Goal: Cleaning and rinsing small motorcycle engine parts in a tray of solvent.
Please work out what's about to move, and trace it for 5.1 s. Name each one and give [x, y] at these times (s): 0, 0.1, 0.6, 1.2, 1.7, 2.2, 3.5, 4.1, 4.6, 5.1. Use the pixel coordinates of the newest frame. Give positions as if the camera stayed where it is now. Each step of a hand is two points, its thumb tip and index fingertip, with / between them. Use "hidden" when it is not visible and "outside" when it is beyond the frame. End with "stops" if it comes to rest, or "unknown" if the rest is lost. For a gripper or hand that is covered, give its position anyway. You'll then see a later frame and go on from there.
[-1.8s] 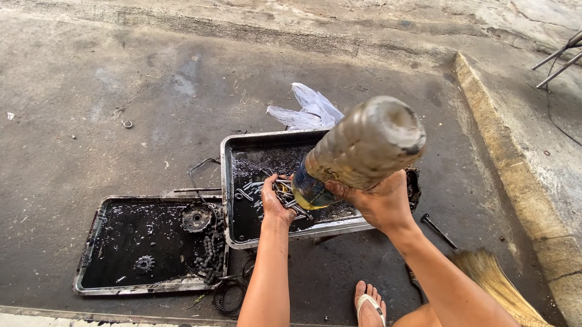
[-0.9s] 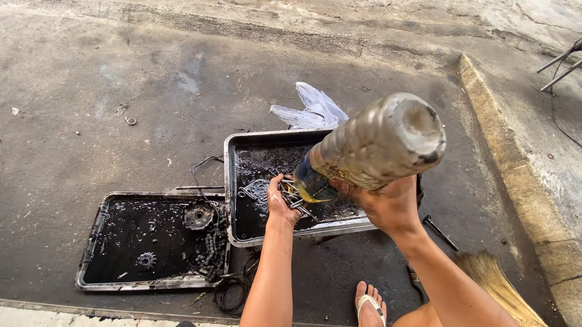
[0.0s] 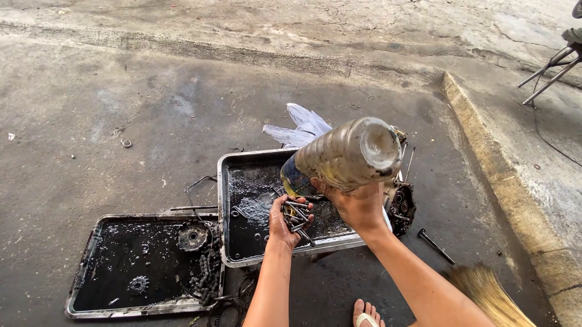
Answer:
clear plastic bottle with blue label: [338, 159] [336, 160] [342, 166] [344, 178] [344, 172] [348, 180] [347, 183] [340, 189] [345, 194] [345, 189]
large handful of metal bolts: [296, 215] [296, 215] [287, 213] [279, 213] [284, 217] [295, 226] [291, 223] [280, 218] [274, 211] [271, 209]
left hand: [283, 195]/[291, 198] [283, 194]/[292, 197] [274, 192]/[283, 195] [268, 193]/[277, 195] [272, 194]/[279, 196] [284, 203]/[291, 206] [277, 202]/[286, 203] [269, 200]/[279, 200] [261, 196]/[270, 196] [258, 194]/[266, 195]
right hand: [316, 177]/[326, 166] [315, 181]/[324, 169] [323, 196]/[348, 153] [326, 211]/[354, 151] [321, 199]/[329, 182] [332, 210]/[359, 162] [330, 213]/[360, 163] [324, 227]/[348, 175] [328, 231]/[343, 187] [315, 226]/[327, 205]

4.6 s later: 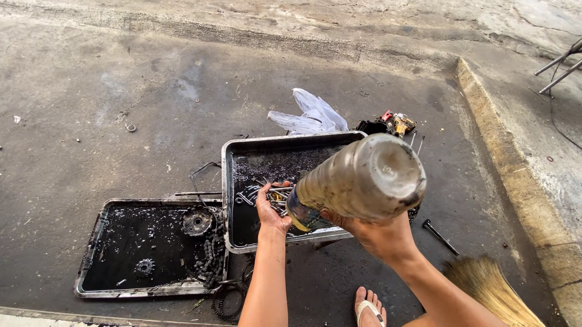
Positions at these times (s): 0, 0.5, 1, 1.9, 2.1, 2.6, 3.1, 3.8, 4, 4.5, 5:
clear plastic bottle with blue label: [351, 183] [352, 178] [341, 175] [357, 162] [357, 160] [351, 156] [334, 163] [354, 181] [346, 178] [350, 171] [350, 171]
large handful of metal bolts: [278, 200] [276, 197] [279, 198] [285, 200] [286, 200] [293, 203] [298, 206] [292, 207] [287, 203] [290, 203] [281, 202]
left hand: [265, 184]/[274, 184] [262, 183]/[270, 183] [275, 185]/[284, 185] [268, 181]/[277, 183] [270, 182]/[279, 184] [278, 182]/[286, 185] [282, 184]/[293, 189] [277, 181]/[286, 183] [276, 182]/[285, 184] [273, 184]/[282, 186] [265, 183]/[274, 184]
right hand: [333, 220]/[350, 176] [320, 214]/[332, 194] [318, 213]/[328, 178] [338, 196]/[363, 153] [338, 190]/[363, 151] [331, 188]/[355, 148] [320, 192]/[324, 168] [330, 200]/[323, 198] [333, 199]/[330, 192] [335, 202]/[355, 162] [331, 198]/[337, 188]

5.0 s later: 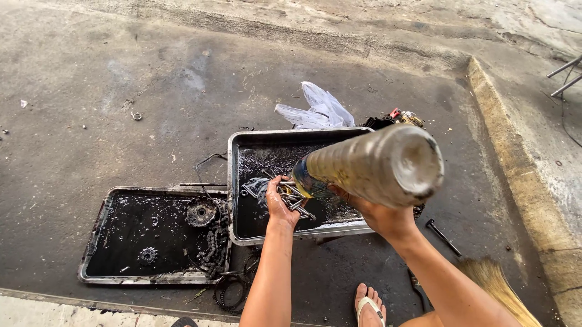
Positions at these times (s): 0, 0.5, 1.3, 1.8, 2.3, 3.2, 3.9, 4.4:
clear plastic bottle with blue label: [366, 166] [363, 174] [422, 175] [402, 162] [429, 150] [416, 148] [379, 155] [381, 154]
large handful of metal bolts: [291, 195] [288, 196] [291, 188] [288, 179] [286, 178] [283, 170] stops
left hand: [276, 175]/[285, 177] [272, 178]/[280, 181] [278, 167]/[285, 170] [276, 161]/[283, 164] [272, 160]/[281, 163] [267, 150]/[277, 153] stops
right hand: [345, 193]/[351, 184] [351, 203]/[382, 158] [402, 198]/[419, 171] [376, 189]/[407, 152] [395, 176]/[444, 137] [411, 141]/[417, 151] [398, 153]/[378, 162] [399, 151]/[379, 160]

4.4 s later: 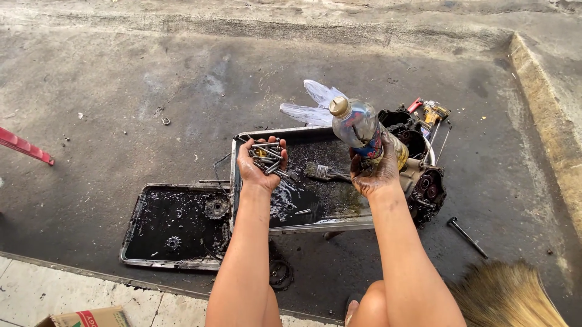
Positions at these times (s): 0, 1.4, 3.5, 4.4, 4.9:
clear plastic bottle with blue label: [367, 135] [357, 136] hidden [410, 193] [388, 270]
large handful of metal bolts: [266, 156] [269, 161] outside hidden hidden
left hand: [249, 139]/[259, 141] [253, 143]/[262, 145] outside [184, 215]/[178, 198] [247, 200]/[251, 197]
right hand: [385, 131]/[368, 142] [375, 133]/[360, 144] [273, 122]/[269, 129] [441, 188]/[430, 182] [419, 281]/[398, 288]

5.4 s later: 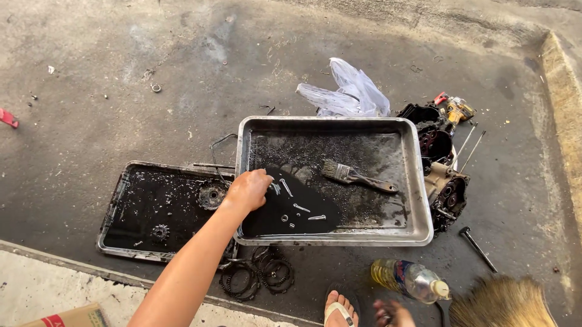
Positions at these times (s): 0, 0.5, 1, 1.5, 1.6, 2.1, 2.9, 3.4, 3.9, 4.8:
small bunch of bolts and washers: [295, 208] [292, 201] [295, 201] [275, 191] [283, 194] [315, 199] [283, 183] [273, 181] [289, 191] [275, 189]
left hand: [258, 192]/[262, 191] [287, 192]/[285, 197] [283, 222]/[286, 212] [284, 185]/[282, 191] [288, 196]/[280, 202] [284, 214]/[281, 210] [273, 191]/[282, 186] [271, 168]/[280, 183] [284, 196]/[274, 204] [282, 182]/[286, 188]
right hand: [378, 297]/[370, 300] [316, 224]/[317, 215] [312, 216]/[312, 208] [314, 217]/[311, 216] [314, 218]/[310, 216] [321, 200]/[315, 198] [292, 189]/[294, 192] [276, 187]/[273, 178] [299, 203]/[298, 202] [302, 206]/[297, 196]

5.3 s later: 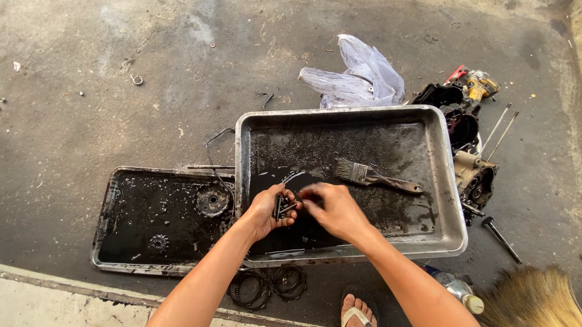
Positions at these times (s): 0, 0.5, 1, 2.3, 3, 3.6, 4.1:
small bunch of bolts and washers: [282, 206] [282, 204] [280, 204] [271, 197] stops
left hand: [281, 184]/[290, 196] [278, 181]/[292, 193] [278, 181]/[288, 195] [272, 173]/[278, 189] [276, 176]/[285, 187] [281, 176]/[286, 193] [274, 173]/[282, 187]
right hand: [307, 209]/[302, 202] [317, 233]/[311, 229] [310, 225]/[306, 204] [306, 232]/[300, 231] [308, 219]/[306, 215] [308, 228]/[307, 228] [314, 226]/[311, 226]

